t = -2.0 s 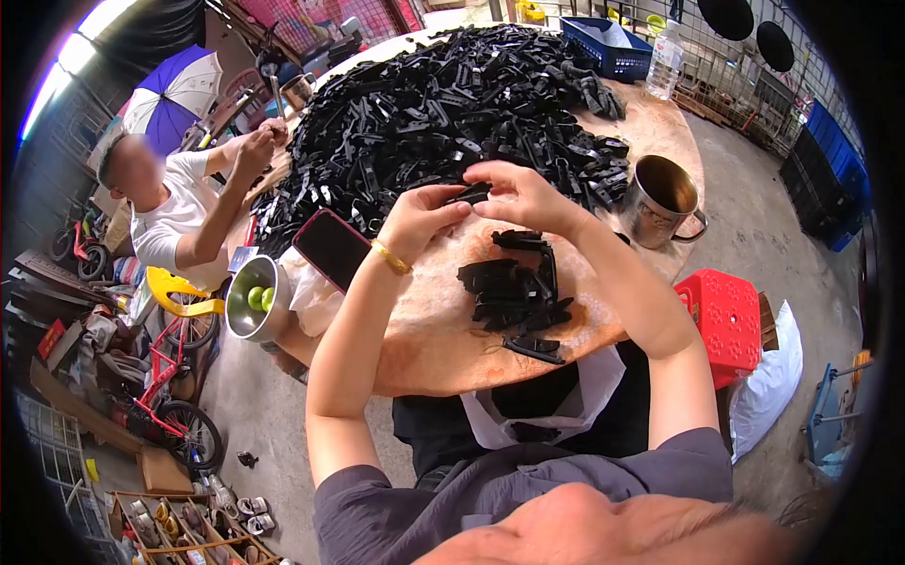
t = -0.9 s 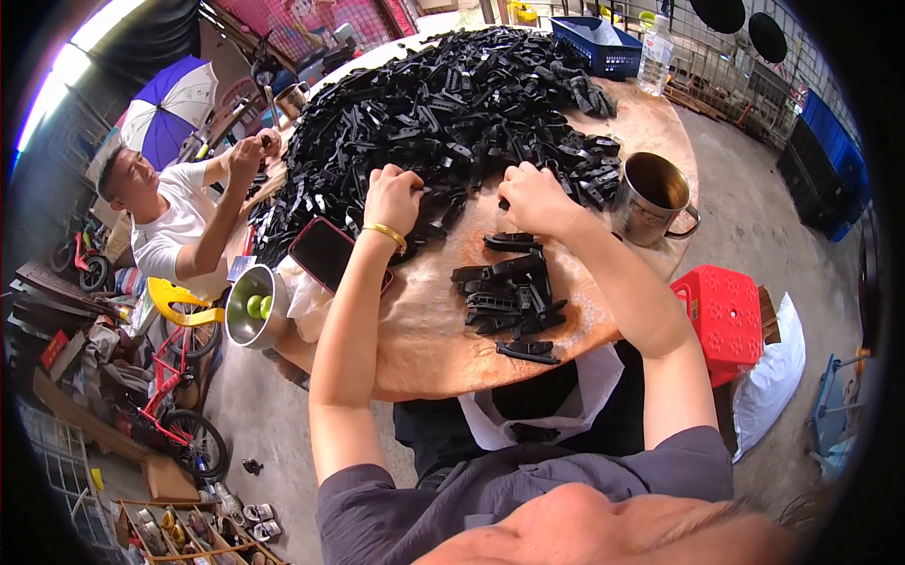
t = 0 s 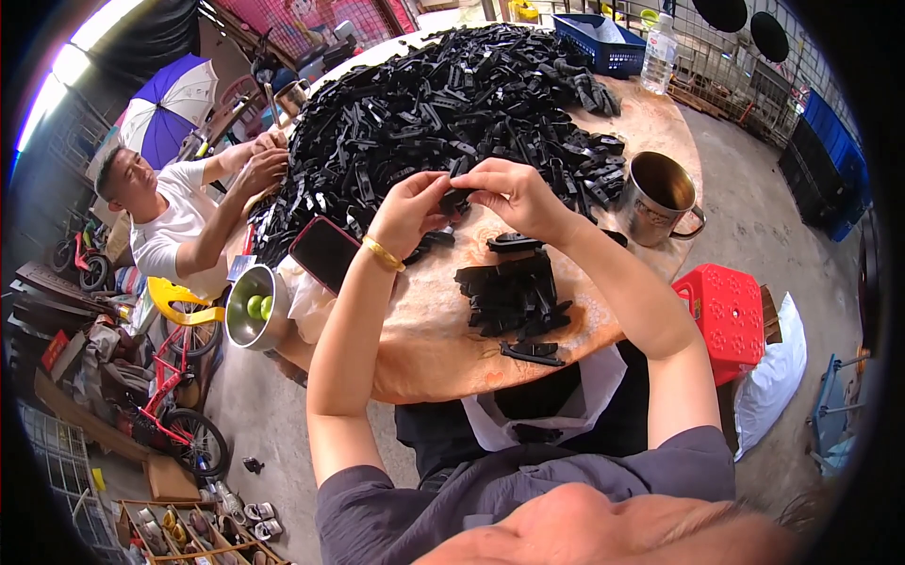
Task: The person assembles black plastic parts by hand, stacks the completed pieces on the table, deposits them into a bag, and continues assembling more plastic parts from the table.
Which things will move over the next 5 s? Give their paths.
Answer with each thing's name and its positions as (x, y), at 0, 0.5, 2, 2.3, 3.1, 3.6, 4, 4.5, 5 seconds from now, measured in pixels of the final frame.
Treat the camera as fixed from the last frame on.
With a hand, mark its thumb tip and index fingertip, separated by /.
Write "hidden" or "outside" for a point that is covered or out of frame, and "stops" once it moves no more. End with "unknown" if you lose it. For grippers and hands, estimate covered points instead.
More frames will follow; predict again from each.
stack of assembled black plastic parts: (512, 294) (512, 294) (512, 294) (512, 294) (512, 294) (512, 294) (512, 294) (518, 314) (516, 318)
black plastic part: (454, 201) (456, 192) (529, 265) (529, 265) (529, 265) hidden hidden hidden hidden
black plastic part: hidden hidden (473, 207) (462, 207) (469, 206) (468, 200) (508, 228) hidden hidden
left hand: (442, 176)/(455, 179) (459, 207)/(456, 191) (453, 191)/(455, 184) (441, 184)/(438, 177) (456, 197)/(468, 200) (470, 212)/(470, 196) (510, 242)/(511, 220) (516, 246)/(523, 255) (471, 210)/(463, 191)
right hand: (472, 200)/(456, 182) (466, 192)/(464, 158) (518, 189)/(513, 178) (489, 191)/(470, 176) (473, 216)/(454, 188) (487, 210)/(475, 190) (571, 227)/(583, 181) (506, 212)/(512, 181) (505, 161)/(515, 159)

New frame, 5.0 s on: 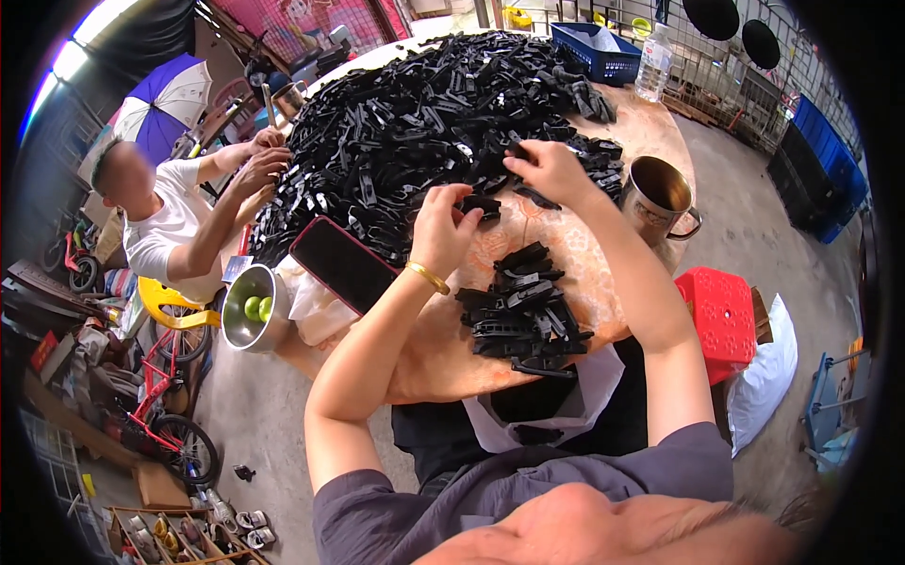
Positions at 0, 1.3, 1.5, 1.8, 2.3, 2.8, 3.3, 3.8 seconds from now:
black plastic part: (479, 206) (471, 216) (476, 208) (481, 200) (476, 194) (481, 246) (487, 254) (487, 254)
black plastic part: hidden hidden hidden hidden hidden hidden (485, 221) (475, 189)
black plastic part: hidden hidden hidden hidden hidden hidden (393, 169) (451, 191)
left hand: (474, 212)/(466, 192) (470, 219)/(470, 199) (473, 213)/(477, 200) (464, 198)/(477, 189) (477, 207)/(472, 185) (417, 174)/(398, 159) (396, 182)/(378, 171) (482, 205)/(459, 187)
right hand: (508, 164)/(516, 162) (483, 220)/(473, 193) (490, 211)/(477, 189) (487, 186)/(491, 178) (485, 193)/(488, 175) (499, 248)/(491, 241) (491, 225)/(491, 214) (480, 199)/(478, 184)

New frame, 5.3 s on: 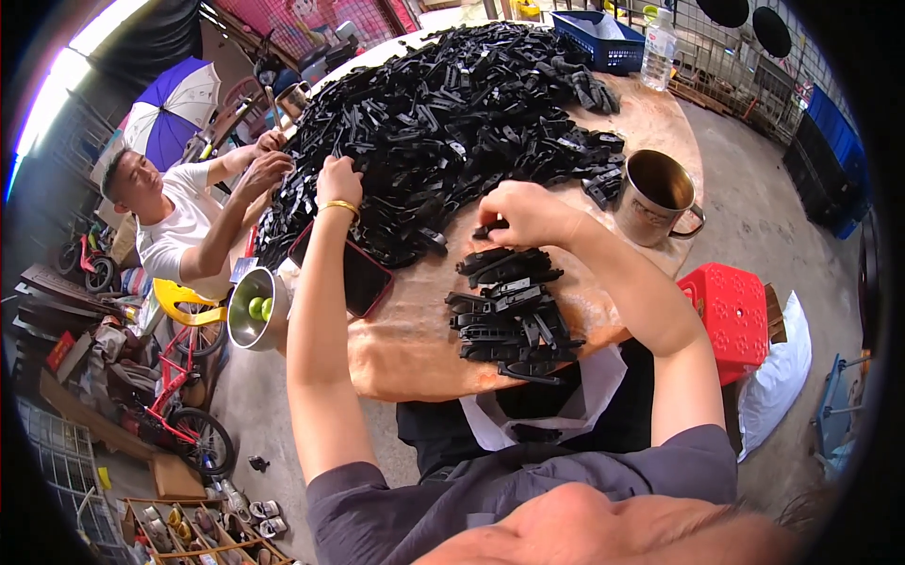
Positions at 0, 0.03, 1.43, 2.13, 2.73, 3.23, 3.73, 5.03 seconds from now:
black plastic part: (489, 229) (490, 225) (473, 200) hidden hidden hidden hidden hidden
black plastic part: hidden hidden hidden hidden (478, 200) (498, 211) (485, 215) (468, 200)
left hand: (359, 171)/(349, 167) (359, 172)/(350, 168) (462, 205)/(460, 185) (496, 244)/(511, 239) (478, 212)/(474, 186) (482, 220)/(483, 206) (479, 220)/(476, 206) (476, 218)/(475, 196)
right hand: (493, 239)/(485, 231) (497, 230)/(489, 222) (478, 212)/(477, 189) (497, 174)/(491, 152) (501, 206)/(496, 195) (519, 210)/(506, 197) (504, 208)/(484, 194) (487, 188)/(478, 173)

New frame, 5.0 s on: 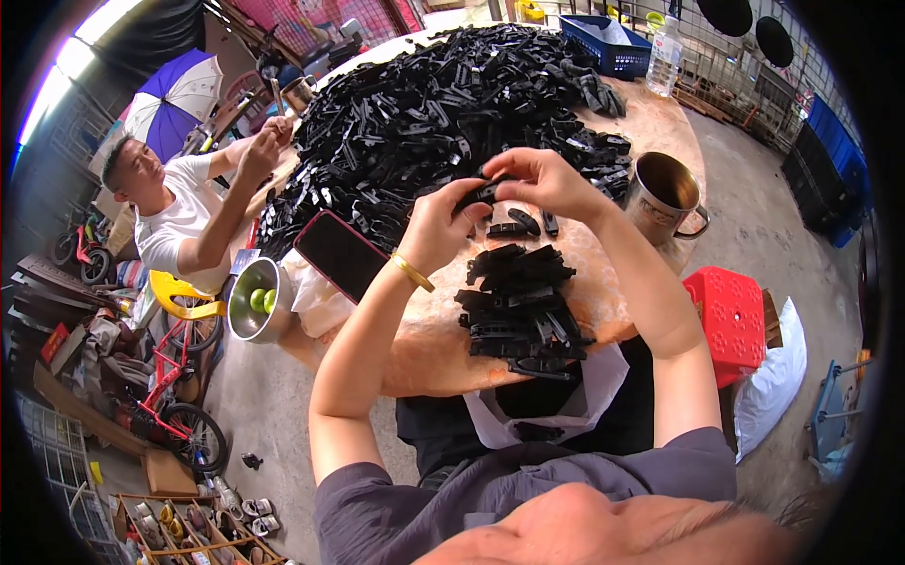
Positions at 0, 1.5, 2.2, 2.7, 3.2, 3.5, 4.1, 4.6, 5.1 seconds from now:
black plastic part: hidden hidden hidden hidden (534, 170) (469, 191) (476, 192) (480, 186) (480, 196)
left hand: (485, 213)/(484, 192) (466, 196)/(476, 181) (485, 210)/(488, 190) (492, 204)/(496, 196) (520, 195)/(515, 183) (475, 201)/(473, 185) (473, 204)/(475, 181) (470, 193)/(469, 177) (476, 208)/(475, 184)
right hand: (498, 183)/(489, 168) (490, 194)/(474, 171) (498, 187)/(486, 187) (514, 166)/(516, 151) (521, 140)/(522, 126) (494, 192)/(482, 173) (498, 180)/(483, 151) (489, 193)/(491, 176) (493, 208)/(483, 184)

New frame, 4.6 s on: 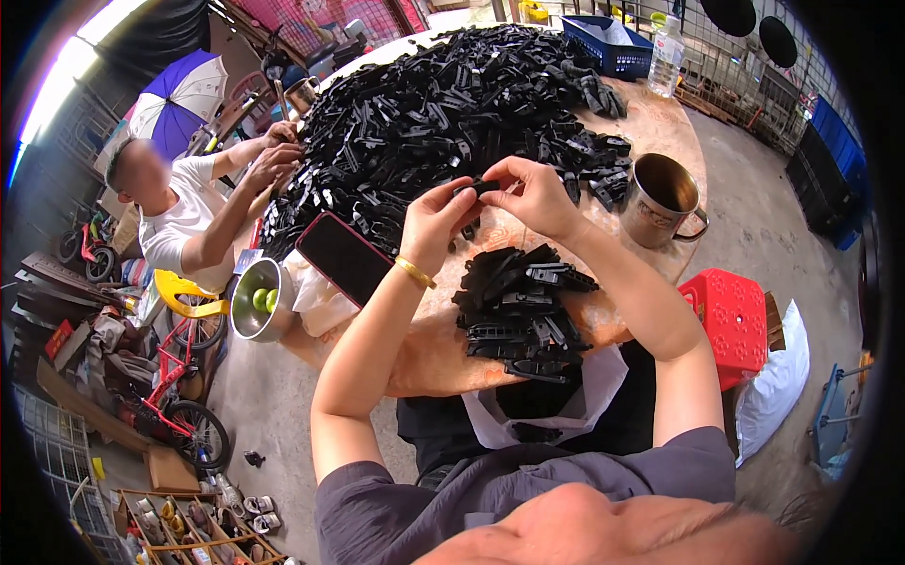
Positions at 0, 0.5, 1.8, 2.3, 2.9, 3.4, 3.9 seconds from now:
left hand: (469, 195)/(468, 179) (474, 210)/(474, 186) (410, 103)/(371, 98) (456, 141)/(446, 118) (440, 180)/(462, 187) (454, 183)/(469, 195) (477, 200)/(475, 183)
right hand: (488, 195)/(490, 178) (491, 211)/(482, 187) (516, 205)/(517, 190) (512, 203)/(513, 191) (487, 208)/(474, 184) (482, 203)/(477, 185) (485, 197)/(482, 177)

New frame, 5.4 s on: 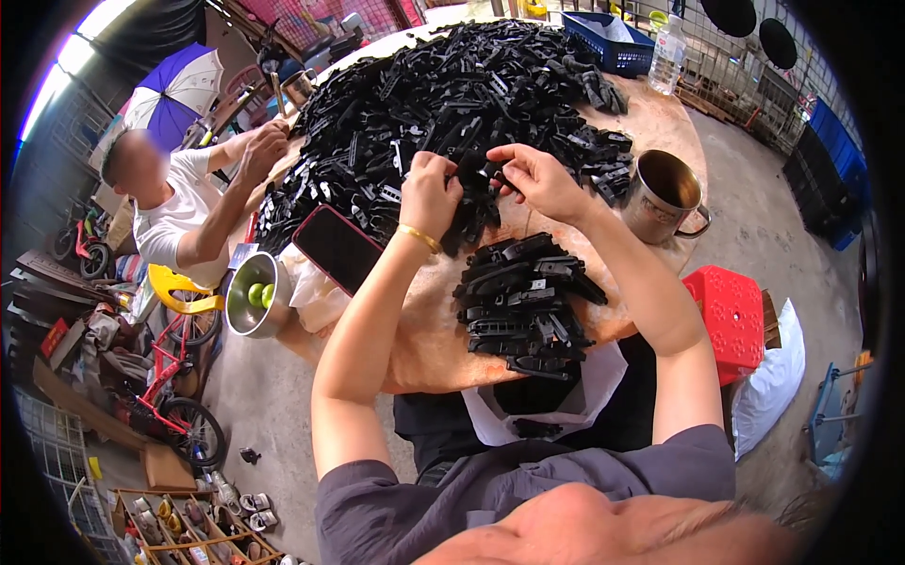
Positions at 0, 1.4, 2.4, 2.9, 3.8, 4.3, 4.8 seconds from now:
white plastic bag: (546, 400) (546, 400) (546, 400) (546, 400) (546, 400) (537, 380) (536, 396)
black plastic part: (501, 178) (503, 229) hidden hidden hidden hidden hidden
black plastic part: hidden hidden hidden (534, 432) (544, 412) (547, 405) (547, 433)
left hand: (455, 180)/(451, 169) (503, 242)/(511, 218) (470, 185)/(470, 181) (482, 204)/(474, 184) (569, 432)/(573, 411) (534, 429)/(547, 413) (526, 468)/(523, 457)
right hand: (504, 173)/(490, 160) (496, 176)/(492, 182) (490, 198)/(480, 179) (497, 206)/(493, 181) (525, 291)/(512, 239) (525, 285)/(513, 237) (524, 299)/(514, 254)

